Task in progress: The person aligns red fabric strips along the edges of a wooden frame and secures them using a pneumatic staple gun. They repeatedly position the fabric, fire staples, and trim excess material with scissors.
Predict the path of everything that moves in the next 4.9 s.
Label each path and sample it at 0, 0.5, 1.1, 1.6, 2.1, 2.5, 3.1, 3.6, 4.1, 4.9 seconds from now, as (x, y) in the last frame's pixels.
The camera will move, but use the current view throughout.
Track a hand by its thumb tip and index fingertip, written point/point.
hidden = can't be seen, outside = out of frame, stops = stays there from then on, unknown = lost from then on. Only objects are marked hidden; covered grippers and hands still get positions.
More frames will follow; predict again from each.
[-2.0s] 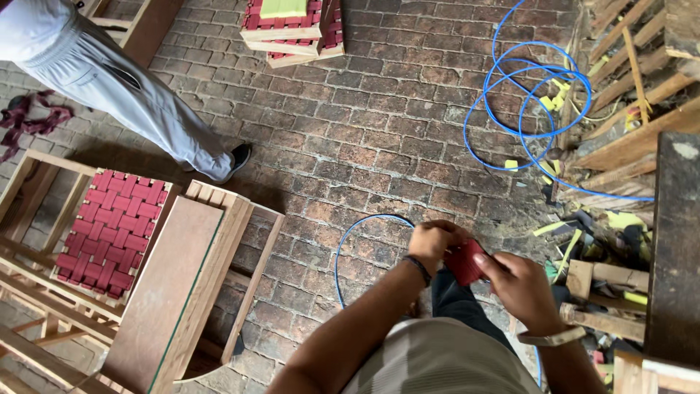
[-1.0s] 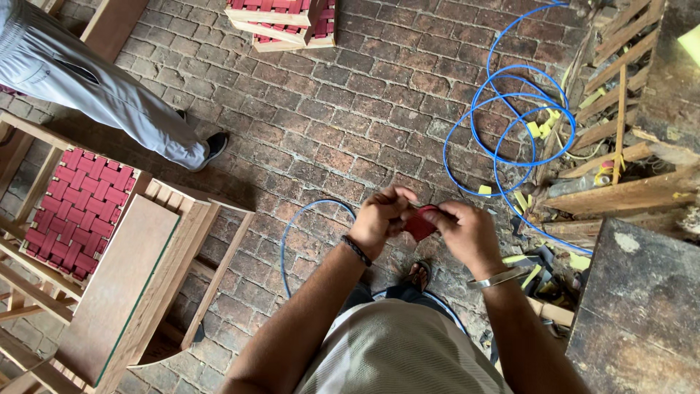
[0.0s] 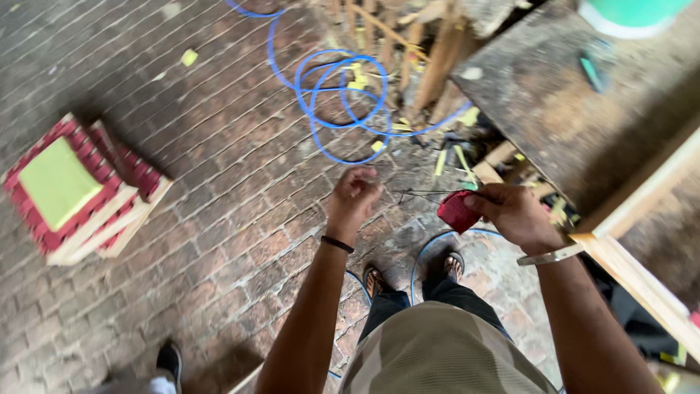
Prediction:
small red fabric scrap: (458, 211) (541, 281) (597, 356) (616, 356) (675, 360) outside outside outside stops
brass-handled scissors: hidden outside outside outside outside outside outside (590, 129) (587, 133) (591, 125)
left hand: (377, 188)/(373, 177) outside unknown
right hand: (473, 199)/(475, 199) (588, 293)/(578, 289) (670, 393)/(654, 384) (687, 387)/(673, 383) outside outside outside outside outside outside

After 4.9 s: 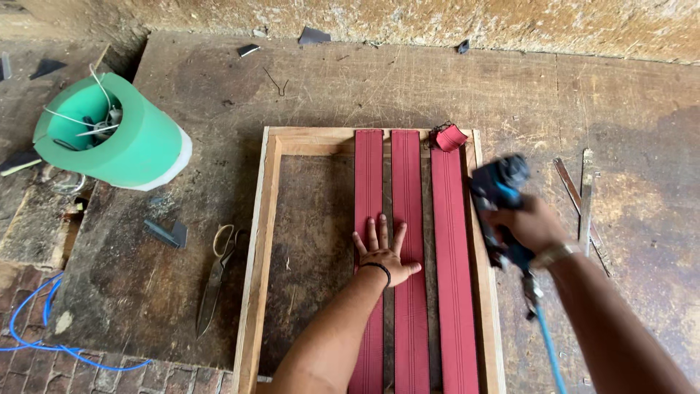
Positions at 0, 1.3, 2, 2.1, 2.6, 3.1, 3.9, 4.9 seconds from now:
small red fabric scrap: (450, 137) (450, 137) (450, 137) (450, 137) (450, 137) (450, 137) (371, 195) (324, 333)
blue pneumatic staple gun: (502, 208) (416, 135) (464, 191) (487, 213) (486, 228) (485, 223) (482, 226) (484, 381)
left hand: (419, 267)/(401, 222) (418, 261)/(401, 215) (420, 261)/(404, 215) (422, 262)/(404, 217) (421, 257)/(401, 211) (457, 169)/(444, 140) (363, 197)/(366, 190) (329, 302)/(321, 328)
right hand: (488, 218)/(491, 219) (406, 138)/(409, 142) (452, 190)/(456, 197) (472, 215)/(476, 223) (470, 228)/(475, 237) (465, 228)/(469, 237) (463, 224)/(467, 234) (468, 375)/(475, 378)

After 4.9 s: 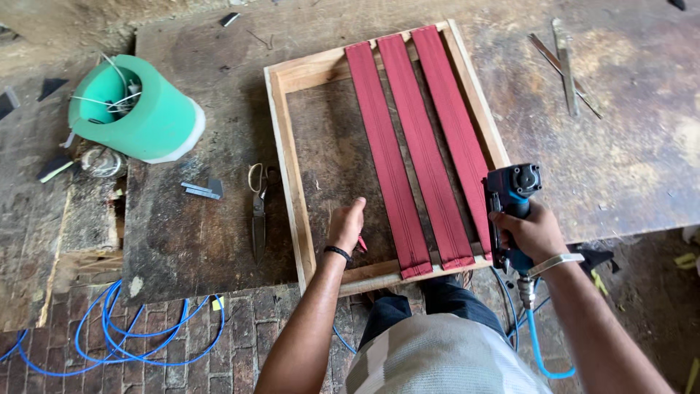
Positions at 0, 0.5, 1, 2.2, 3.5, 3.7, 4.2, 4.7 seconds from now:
small red fabric scrap: (361, 242) (457, 278) (466, 267) stops
blue pneumatic staple gun: (511, 216) (554, 256) (541, 263) (516, 264) (451, 267) (442, 265) (438, 270) (486, 279)
left hand: (359, 198)/(358, 224) (480, 258)/(470, 264) (443, 260)/(445, 209) (422, 260)/(436, 213) (397, 227)/(424, 209) (396, 228)/(425, 208) (404, 227)/(430, 209) (409, 229)/(430, 210)
right hand: (495, 215)/(502, 218) (534, 253)/(540, 254) (526, 266)/(533, 269) (503, 270)/(505, 270) (438, 275)/(447, 283) (430, 275)/(439, 278) (424, 277)/(433, 285) (464, 285)/(477, 297)

